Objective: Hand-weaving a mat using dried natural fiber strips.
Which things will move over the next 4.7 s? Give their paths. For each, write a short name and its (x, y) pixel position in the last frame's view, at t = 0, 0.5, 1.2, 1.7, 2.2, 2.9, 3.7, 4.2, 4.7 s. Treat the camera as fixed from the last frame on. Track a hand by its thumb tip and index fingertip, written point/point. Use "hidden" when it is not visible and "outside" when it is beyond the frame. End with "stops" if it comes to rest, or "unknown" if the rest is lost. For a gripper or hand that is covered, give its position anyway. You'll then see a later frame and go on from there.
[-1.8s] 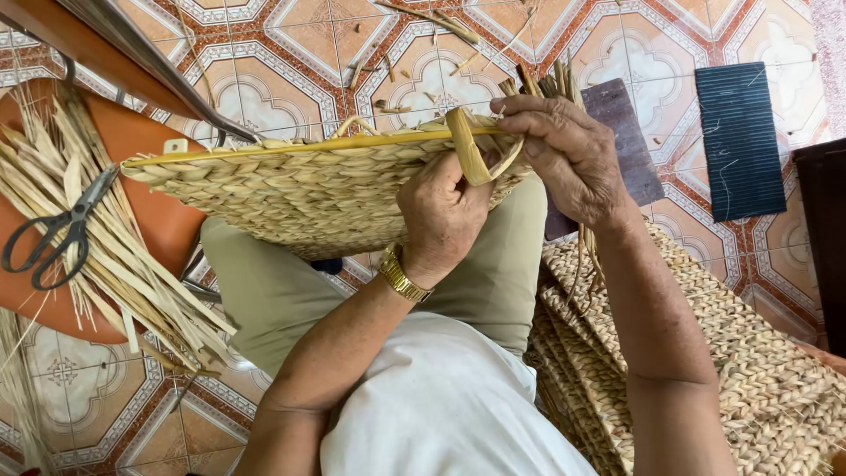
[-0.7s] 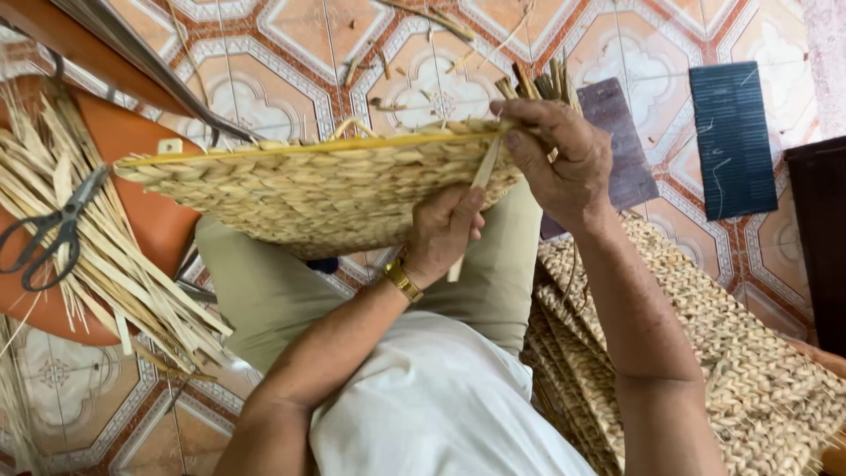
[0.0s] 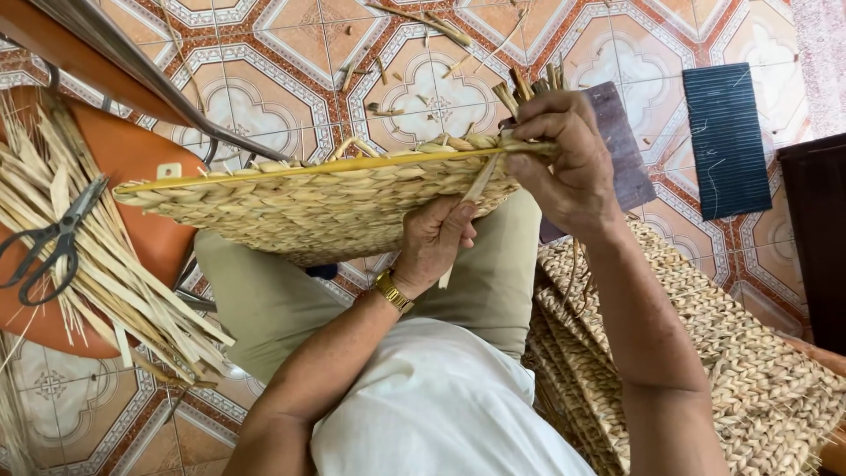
woven mat panel with yellow rim: (333, 202) (332, 211) (331, 197) (350, 202) (346, 206) (342, 203) (313, 200) (331, 204) (322, 207)
flat dried fiber strip: (476, 190) (474, 194) (489, 154) (510, 101) (545, 65) (545, 65) (505, 51) (479, 189) (449, 196)
left hand: (470, 208)/(477, 214) (468, 214)/(475, 222) (583, 237)/(626, 198) (530, 56)/(542, 31) (509, 27)/(488, 44) (510, 47)/(496, 40) (456, 159)/(477, 139) (483, 277)/(477, 275) (423, 271)/(418, 273)
right hand: (509, 152)/(518, 140) (510, 151)/(521, 151) (492, 149)/(490, 131) (482, 149)/(486, 127) (479, 150)/(485, 132) (482, 137)/(489, 127) (507, 117)/(501, 133) (509, 120)/(519, 105) (494, 142)/(498, 138)

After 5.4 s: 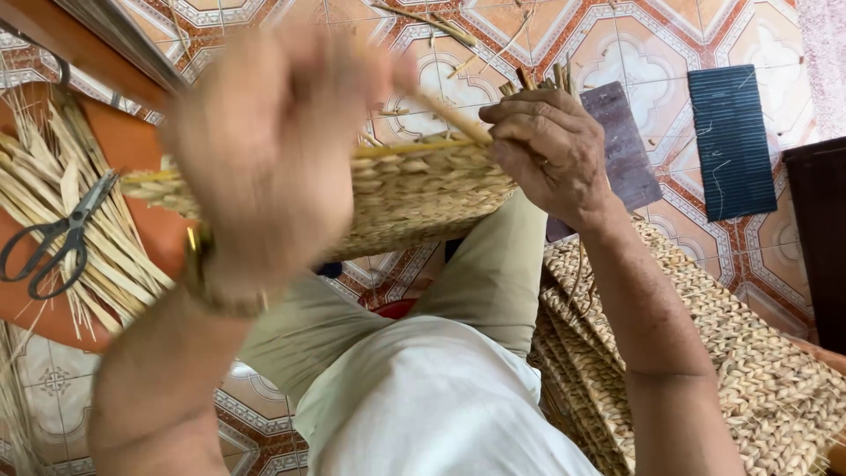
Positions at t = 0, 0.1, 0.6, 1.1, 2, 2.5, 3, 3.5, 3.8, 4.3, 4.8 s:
woven mat panel with yellow rim: (368, 198) (347, 199) (345, 202) (360, 221) (361, 223) (372, 223) (328, 189) (333, 189) (334, 190) (337, 194) (338, 201)
flat dried fiber strip: (436, 106) (452, 61) (456, 65) (514, 89) (516, 99) (519, 109) (507, 56) (500, 61) (496, 65) (500, 104) (445, 185)
left hand: (354, 58)/(378, 66) outside (445, 18)/(442, 31) (508, 55)/(512, 71) (499, 73)/(502, 88) (506, 87)/(494, 111) (478, 135)/(488, 111) (485, 128)/(481, 119) (486, 163)/(488, 154) (488, 171)/(490, 161) (404, 248)/(399, 252)
right hand: (483, 139)/(497, 138) (489, 127)/(502, 133) (478, 154)/(497, 133) (482, 141)/(506, 138) (492, 132)/(508, 130) (484, 138)/(498, 122) (502, 121)/(505, 118) (499, 118)/(504, 113) (500, 115)/(513, 122) (496, 113)/(501, 117) (497, 126)/(502, 133)

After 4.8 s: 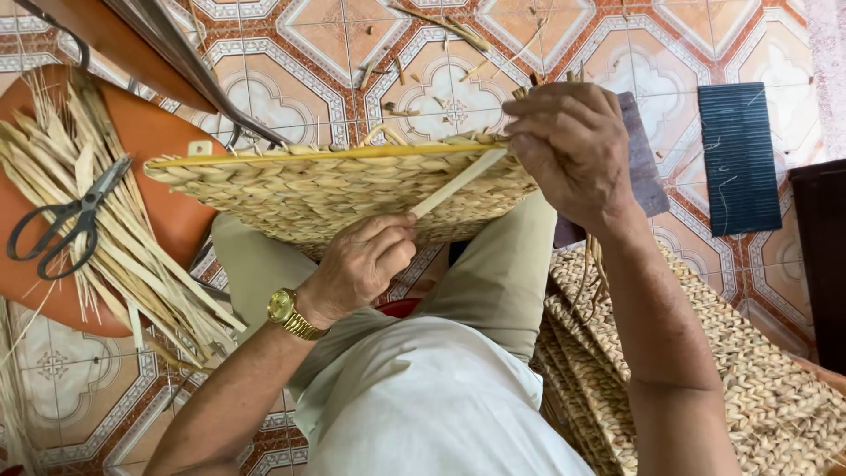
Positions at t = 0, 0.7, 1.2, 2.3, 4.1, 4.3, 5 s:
woven mat panel with yellow rim: (350, 196) (372, 204) (368, 204) (371, 209) (372, 200) (370, 214) (373, 206)
flat dried fiber strip: (456, 185) (493, 70) (499, 90) (512, 108) (488, 67) (499, 36) (496, 106)
left hand: (412, 246)/(407, 250) (441, 8)/(447, 11) (473, 33)/(477, 51) (500, 102)/(501, 95) (473, 41)/(478, 32) (477, 82)/(503, 58) (487, 56)/(481, 49)
right hand: (513, 128)/(518, 135) (498, 134)/(511, 127) (484, 146)/(504, 137) (500, 149)/(513, 152) (492, 127)/(505, 131) (483, 135)/(498, 132) (481, 142)/(501, 144)

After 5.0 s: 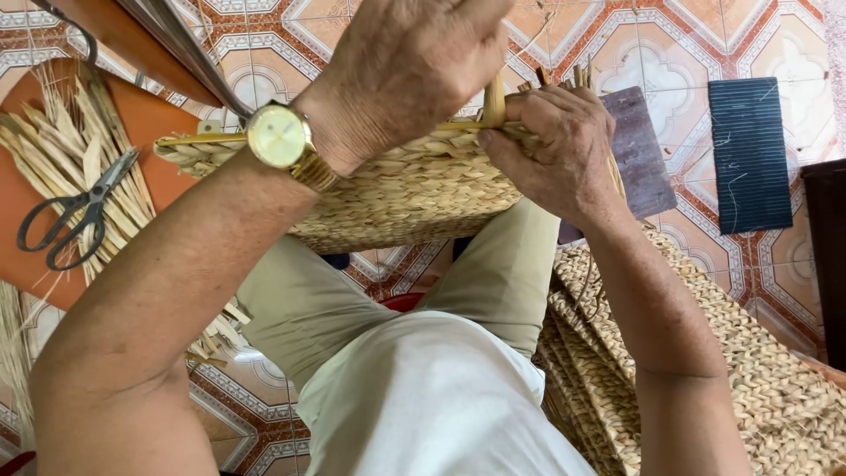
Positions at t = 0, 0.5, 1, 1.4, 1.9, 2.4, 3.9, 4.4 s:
woven mat panel with yellow rim: (373, 198) (374, 204) (376, 199) (377, 198) (383, 202) (385, 202) (357, 177) (338, 178)
flat dried fiber strip: (494, 95) (508, 91) (509, 97) (504, 87) (514, 96) (511, 93) (500, 81) (496, 88)
left hand: (485, 43)/(480, 37) (503, 66)/(493, 71) (501, 75)/(501, 75) (496, 61)/(491, 64) (506, 68)/(500, 70) (485, 66)/(492, 74) (460, 143)/(461, 147) (450, 123)/(458, 101)
right hand: (481, 133)/(501, 135) (471, 124)/(494, 115) (471, 122)/(500, 117) (484, 127)/(513, 126) (489, 122)/(509, 117) (489, 119)/(516, 121) (484, 113)/(500, 117) (479, 130)/(498, 116)

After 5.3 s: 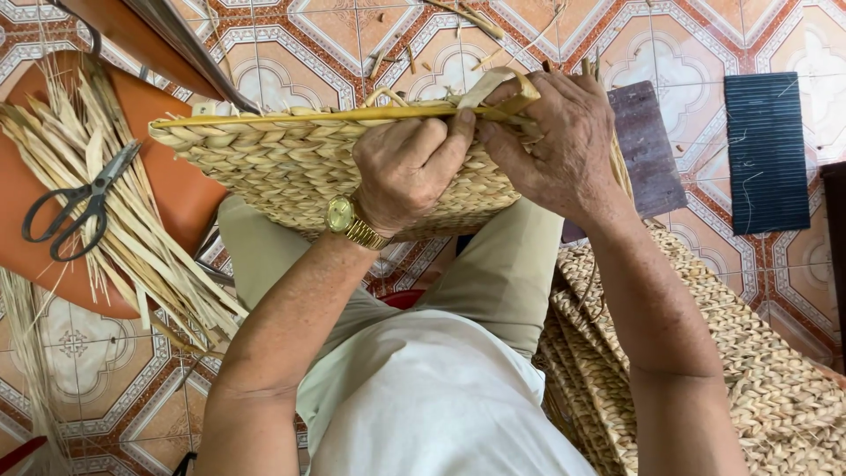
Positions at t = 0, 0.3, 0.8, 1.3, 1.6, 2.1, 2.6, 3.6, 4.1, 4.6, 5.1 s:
woven mat panel with yellow rim: (341, 169) (344, 170) (338, 175) (336, 170) (355, 173) (357, 174) (343, 172) (358, 178) (381, 206) (375, 196) (372, 191)
flat dried fiber strip: (500, 78) (500, 76) (501, 85) (488, 86) (478, 139) (461, 160) (453, 152) (458, 172) (487, 81) (490, 94) (487, 82)
left hand: (470, 129)/(469, 115) (466, 130)/(467, 117) (456, 124)/(465, 105) (461, 127)/(458, 117) (470, 172)/(465, 163) (463, 209)/(447, 183) (429, 175)/(428, 180) (438, 215)/(440, 197) (467, 53)/outside (480, 64)/(462, 74) (481, 53)/(482, 53)
right hand: (484, 129)/(498, 101) (483, 126)/(496, 108) (486, 132)/(505, 119) (481, 126)/(491, 111) (490, 119)/(508, 113) (496, 137)/(515, 100) (480, 125)/(502, 122) (533, 130)/(556, 100) (485, 128)/(494, 128) (468, 125)/(485, 121) (461, 120)/(483, 120)

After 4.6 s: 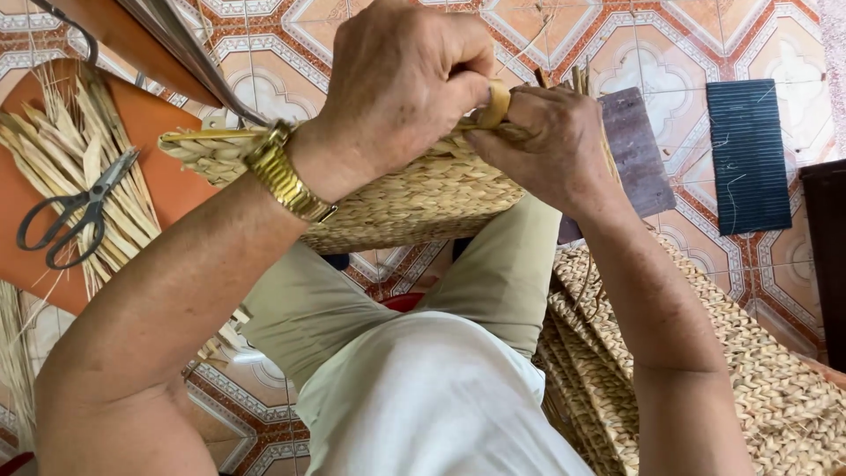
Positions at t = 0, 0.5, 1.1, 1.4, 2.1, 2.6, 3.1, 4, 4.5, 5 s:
woven mat panel with yellow rim: (379, 201) (376, 196) (380, 202) (376, 193) (412, 198) (356, 175) (353, 176) (349, 176) (378, 205) (384, 199)
flat dried fiber strip: (496, 102) (492, 89) (490, 96) (483, 96) (465, 81) (473, 141) (468, 144) (471, 150) (478, 123) (484, 99)
left hand: (486, 72)/(468, 82) (486, 61)/(487, 61) (477, 69)/(475, 76) (465, 64)/(469, 74) (429, 138)/(452, 111) (469, 197)/(470, 192) (456, 200)/(456, 201) (477, 207)/(473, 210) (470, 87)/(481, 64) (476, 75)/(470, 84)
right hand: (471, 131)/(488, 127) (464, 126)/(486, 126) (471, 123)/(500, 128) (469, 114)/(492, 118) (486, 100)/(505, 117) (508, 97)/(512, 87) (590, 251)/(597, 260) (494, 130)/(474, 115) (465, 134)/(479, 120) (459, 122)/(490, 120)

